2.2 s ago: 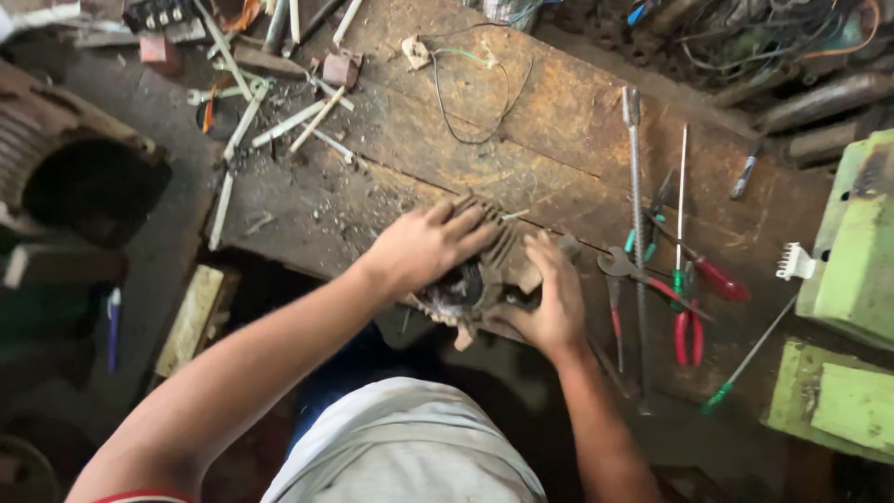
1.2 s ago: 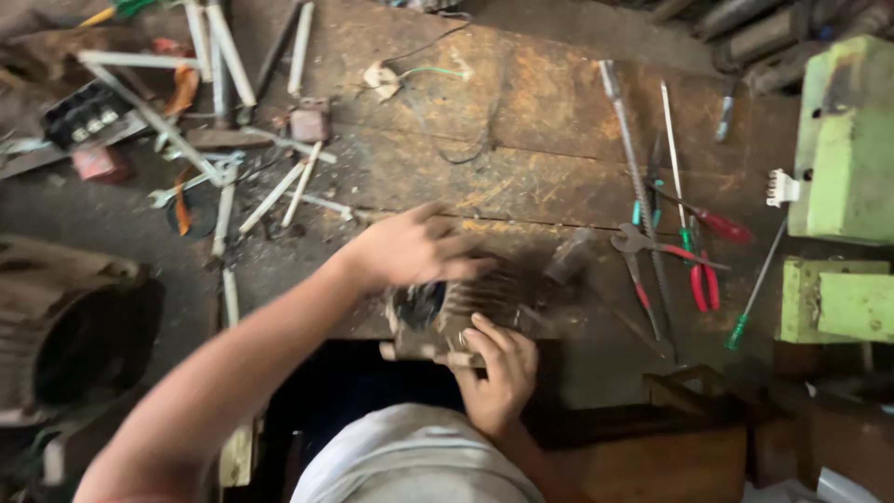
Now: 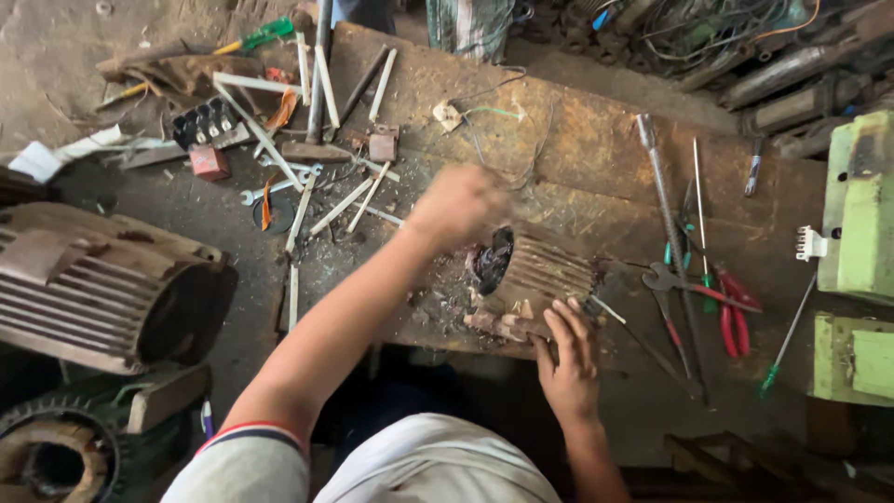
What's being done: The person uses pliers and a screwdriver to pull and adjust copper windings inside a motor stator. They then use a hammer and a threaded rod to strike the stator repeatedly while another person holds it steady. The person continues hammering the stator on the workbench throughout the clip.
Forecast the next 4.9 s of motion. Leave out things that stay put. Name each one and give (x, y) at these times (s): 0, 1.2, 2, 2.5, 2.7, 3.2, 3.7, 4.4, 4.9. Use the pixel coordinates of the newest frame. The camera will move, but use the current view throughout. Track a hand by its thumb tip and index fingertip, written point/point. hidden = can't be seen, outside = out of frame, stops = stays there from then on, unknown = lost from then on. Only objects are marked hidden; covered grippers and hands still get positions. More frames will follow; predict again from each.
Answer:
forked ribbed steel rod: (675, 258) (675, 258) (707, 244) (789, 316) (711, 346) (688, 370) (691, 346) (608, 299) (582, 293)
small pinkish-brown metal cover: (381, 144) (430, 110) (454, 124) stops
left hand: (497, 211)/(513, 204) (477, 133)/(485, 91) (749, 430)/(732, 408) (722, 354)/(691, 315) (763, 367)/(751, 342) (713, 359)/(697, 361) (696, 338)/(693, 347) (541, 266)/(530, 268) (493, 248)/(497, 254)
right hand: (534, 335)/(549, 312) (550, 346)/(566, 314) (777, 348)/(795, 344) (839, 450)/(838, 445) (804, 464)/(803, 449) (825, 461)/(825, 441) (859, 426)/(859, 405) (754, 361)/(752, 341) (711, 344)/(709, 325)

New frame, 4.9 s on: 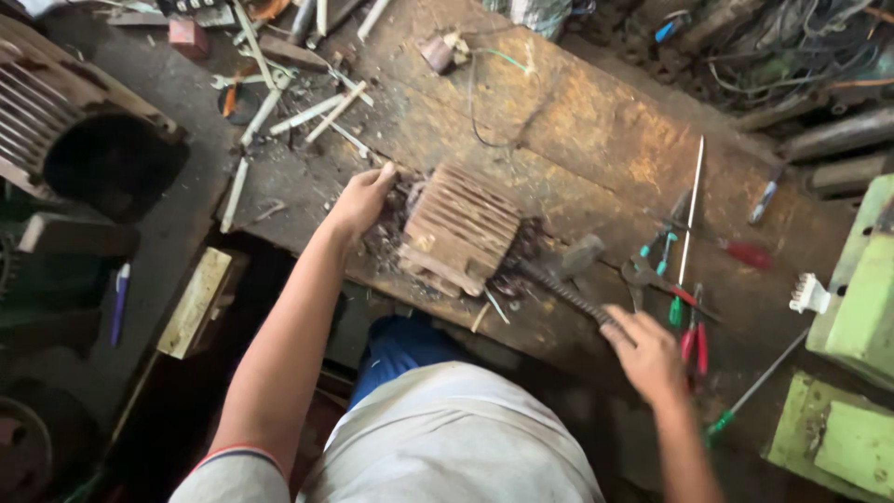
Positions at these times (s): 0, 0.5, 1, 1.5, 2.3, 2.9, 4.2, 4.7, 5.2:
ribbed brown motor stator: (461, 228) (435, 232) (443, 227) (436, 225) (437, 227) (414, 224) (384, 209) stops
forked ribbed steel rod: (510, 260) (487, 246) (537, 289) (558, 303) (568, 324) (541, 308) (508, 287) (492, 287) (492, 286)
wooden-handled hammer: (587, 277) (587, 277) (587, 277) (545, 354) outside outside outside (608, 470) outside
left hand: (396, 164)/(409, 179) (473, 217)/(466, 201) (524, 281)/(523, 263) (545, 312)/(566, 278) (550, 330)/(556, 302) (524, 319)/(545, 291) (502, 300)/(499, 264) (488, 303)/(484, 268) (482, 303)/(478, 271)
right hand: (606, 328)/(611, 308) (577, 311)/(583, 289) (553, 358)/(564, 347) (555, 389)/(551, 369) outside outside outside outside outside

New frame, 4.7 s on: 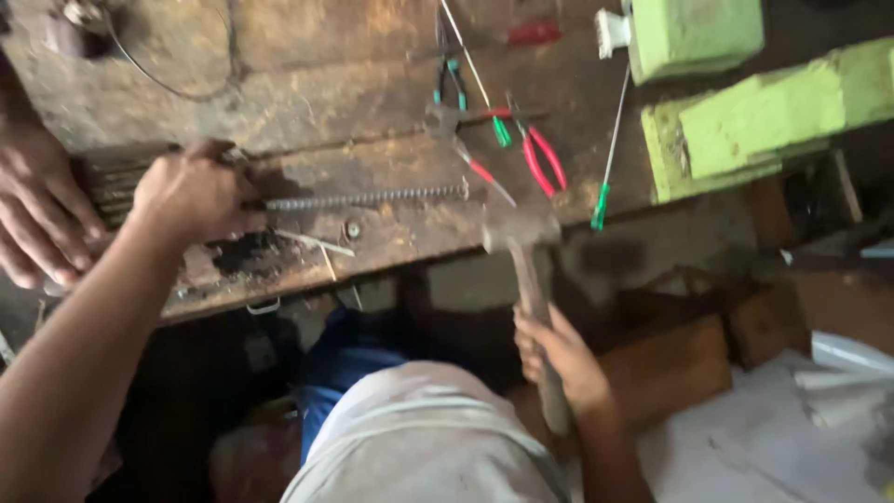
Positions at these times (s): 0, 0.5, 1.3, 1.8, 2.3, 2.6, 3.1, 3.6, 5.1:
ribbed brown motor stator: (133, 210) (130, 203) (148, 222) (139, 221) (125, 224) (123, 223) (107, 230) (110, 231) (98, 237)
forked ribbed steel rod: (254, 205) (256, 205) (264, 235) (258, 240) (238, 250) (236, 245) (222, 251) (220, 249) (193, 261)
wooden-handled hammer: (531, 286) (855, 456) (792, 443) (644, 371) (677, 427) outside (598, 386) (577, 385) outside
left hand: (271, 223)/(251, 193) (267, 227)/(251, 201) (281, 254)/(263, 232) (266, 260)/(250, 238) (251, 276)/(223, 245) (251, 271)/(232, 243) (239, 275)/(207, 245) (232, 272)/(202, 241) (211, 284)/(193, 261)
right hand: (533, 318)/(529, 311) (875, 396)/(864, 386) (786, 411)/(783, 441) (655, 343)/(650, 346) (651, 459)/(644, 478) (851, 479)/(851, 467) (593, 414)/(596, 430) (567, 347)/(562, 348) outside

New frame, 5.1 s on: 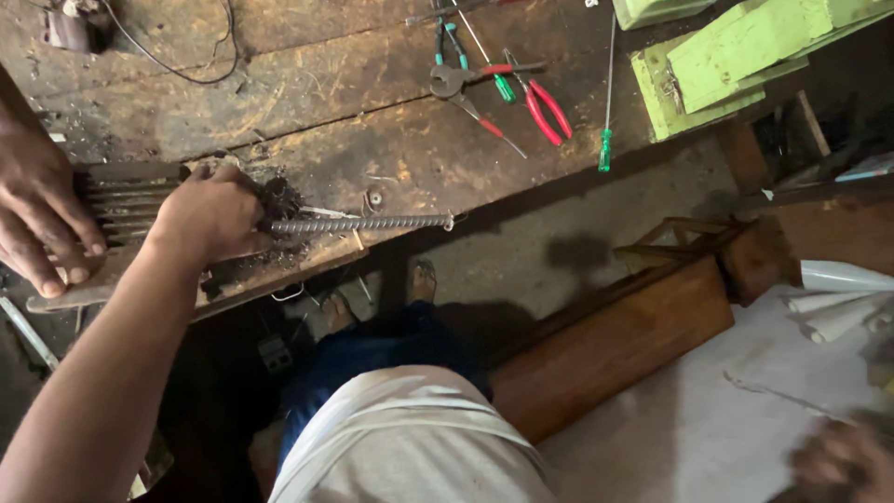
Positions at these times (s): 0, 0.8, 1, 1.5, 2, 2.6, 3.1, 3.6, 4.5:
ribbed brown motor stator: (143, 217) (126, 218) (131, 216) (102, 223) (106, 222) (185, 205) (151, 214) (177, 196) (289, 141)
forked ribbed steel rod: (246, 226) (225, 221) (229, 219) (203, 227) (202, 228) (205, 232) (220, 216) (253, 190) (360, 116)
wooden-handled hammer: (852, 454) (762, 349) (841, 401) (518, 279) (748, 328) (486, 183) (473, 122) (486, 134) (486, 134)
left hand: (263, 249)/(241, 230) (250, 239)/(229, 220) (248, 238)/(229, 219) (233, 241)/(213, 227) (236, 245)/(213, 224) (255, 195)/(247, 197) outside (53, 238)/(52, 212) (345, 131)/(327, 106)
right hand: (818, 394)/(799, 401) (710, 397)/(702, 377) (816, 350)/(818, 338) (533, 339)/(532, 335) (666, 299)/(669, 300) (480, 244)/(496, 223) (480, 154)/(494, 125) (425, 210)/(423, 197) (514, 96)/(514, 81)

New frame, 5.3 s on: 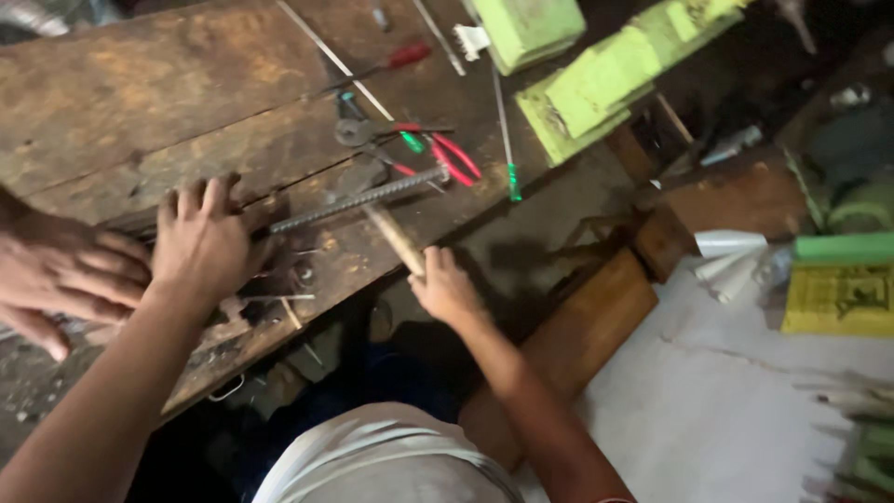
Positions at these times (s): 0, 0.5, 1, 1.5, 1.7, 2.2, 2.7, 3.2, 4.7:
ribbed brown motor stator: (161, 272) (183, 271) (191, 265) (185, 275) (181, 276) (163, 280) (162, 282) (158, 287) (148, 293)
forked ribbed steel rod: (244, 235) (250, 239) (259, 237) (252, 244) (253, 253) (242, 257) (235, 258) (226, 261) (217, 277)
wooden-handled hammer: (388, 224) (401, 246) (784, 283) (508, 254) (699, 246) (494, 257) (786, 340) (475, 278) (669, 270)
left hand: (283, 243)/(274, 206) (297, 241)/(290, 205) (298, 237)/(301, 202) (300, 250)/(293, 209) (300, 250)/(287, 226) (296, 264)/(272, 243) (284, 260)/(269, 227) (278, 267)/(260, 234) (277, 280)/(248, 255)
right hand: (414, 278)/(432, 257) (411, 275)/(410, 270) (751, 266)/(756, 271) (543, 290)/(529, 282) (695, 293)/(684, 294) (538, 297)/(529, 295) (773, 276)/(772, 281) (506, 315)/(499, 309) (640, 270)/(634, 256)

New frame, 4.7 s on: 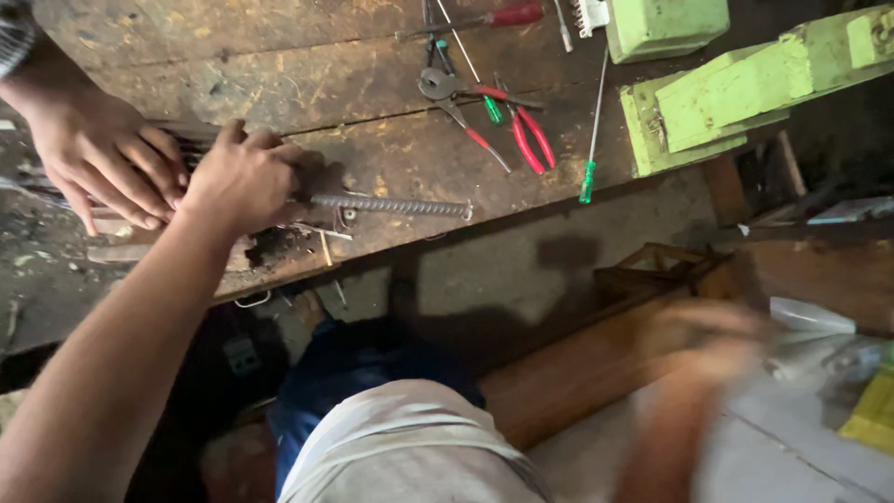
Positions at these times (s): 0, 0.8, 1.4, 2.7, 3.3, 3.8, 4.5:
ribbed brown motor stator: (182, 193) (170, 191) (154, 194) (153, 195) (149, 195) (203, 207) (164, 219)
forked ribbed steel rod: (251, 196) (225, 197) (201, 195) (161, 191) (146, 196) (180, 208) (164, 214)
wooden-handled hammer: (726, 335) (731, 337) (809, 397) (453, 272) (779, 404) (394, 237) (474, 200)
left hand: (306, 216)/(286, 183) (284, 213)/(268, 187) (270, 215)/(249, 190) (261, 211)/(256, 179) (255, 207)/(249, 177) (281, 201)/(275, 197) (279, 236)/(279, 212)
right hand: (692, 325)/(690, 307) (720, 316)/(716, 302) (741, 404)/(740, 408) (501, 322)/(492, 323) (791, 376)/(782, 372) (431, 311)/(424, 288) (483, 243)/(479, 240)

